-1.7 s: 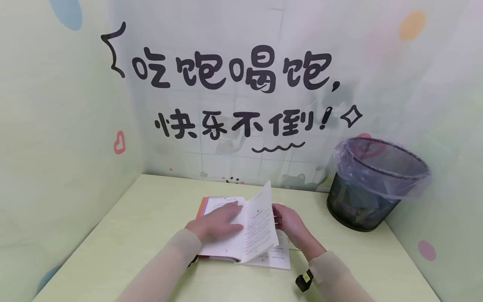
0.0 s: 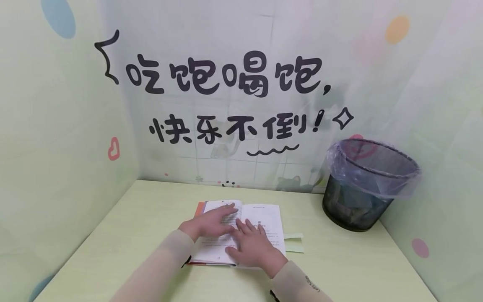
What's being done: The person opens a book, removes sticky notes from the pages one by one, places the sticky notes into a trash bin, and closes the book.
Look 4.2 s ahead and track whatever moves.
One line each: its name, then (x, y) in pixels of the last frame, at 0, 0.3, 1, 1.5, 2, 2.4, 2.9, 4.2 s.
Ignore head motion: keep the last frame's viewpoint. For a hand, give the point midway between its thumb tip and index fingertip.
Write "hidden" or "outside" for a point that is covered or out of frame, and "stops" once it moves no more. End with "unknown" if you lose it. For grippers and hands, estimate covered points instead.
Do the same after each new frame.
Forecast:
left hand: (229, 218) (231, 226) (233, 229) (234, 231) (233, 231) (233, 231) (234, 230) (222, 229)
right hand: (222, 237) (221, 236) (221, 236) (253, 214) (273, 225) (268, 220) (247, 209) unknown

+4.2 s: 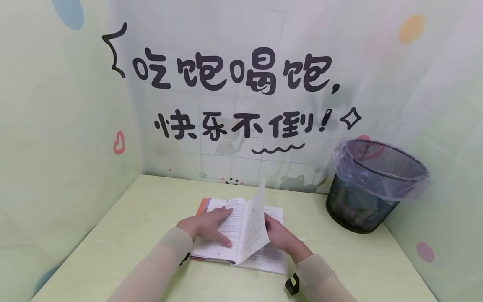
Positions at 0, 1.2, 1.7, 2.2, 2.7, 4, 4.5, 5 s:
left hand: (225, 226) (207, 225) (198, 206) (233, 215) (239, 223) unknown

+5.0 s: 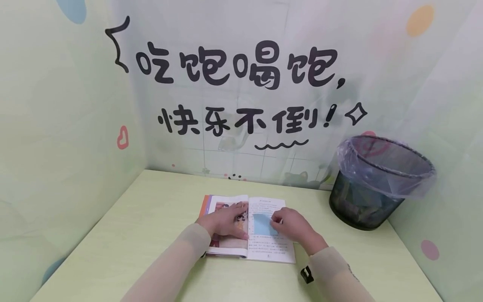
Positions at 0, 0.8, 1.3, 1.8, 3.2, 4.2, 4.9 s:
blue square sticky note: (264, 225) (274, 208) (299, 178) (351, 151) hidden hidden hidden
right hand: (265, 224) (277, 211) (304, 182) (353, 155) (354, 157) (291, 228) (294, 231)

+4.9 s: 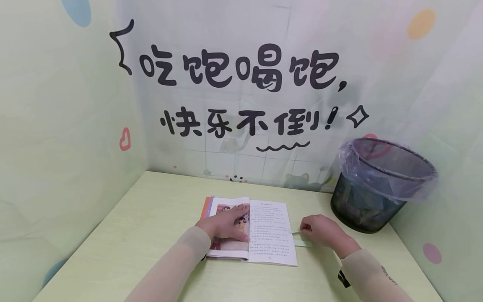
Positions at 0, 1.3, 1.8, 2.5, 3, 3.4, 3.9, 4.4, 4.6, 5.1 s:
pale green sticky strip: (297, 232) (324, 182) (374, 148) hidden hidden hidden hidden hidden hidden hidden
right hand: (296, 233) (322, 187) (373, 152) (382, 156) (322, 177) (286, 216) (280, 221) (272, 201) (264, 201) (250, 214)

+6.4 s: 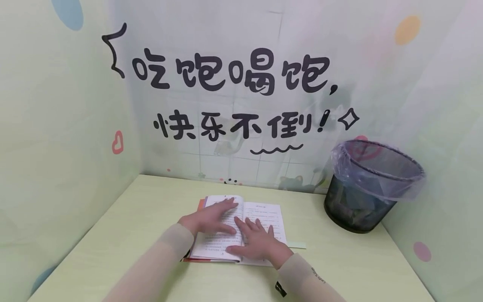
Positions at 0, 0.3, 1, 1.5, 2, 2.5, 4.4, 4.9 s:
left hand: (230, 217) (235, 223) stops

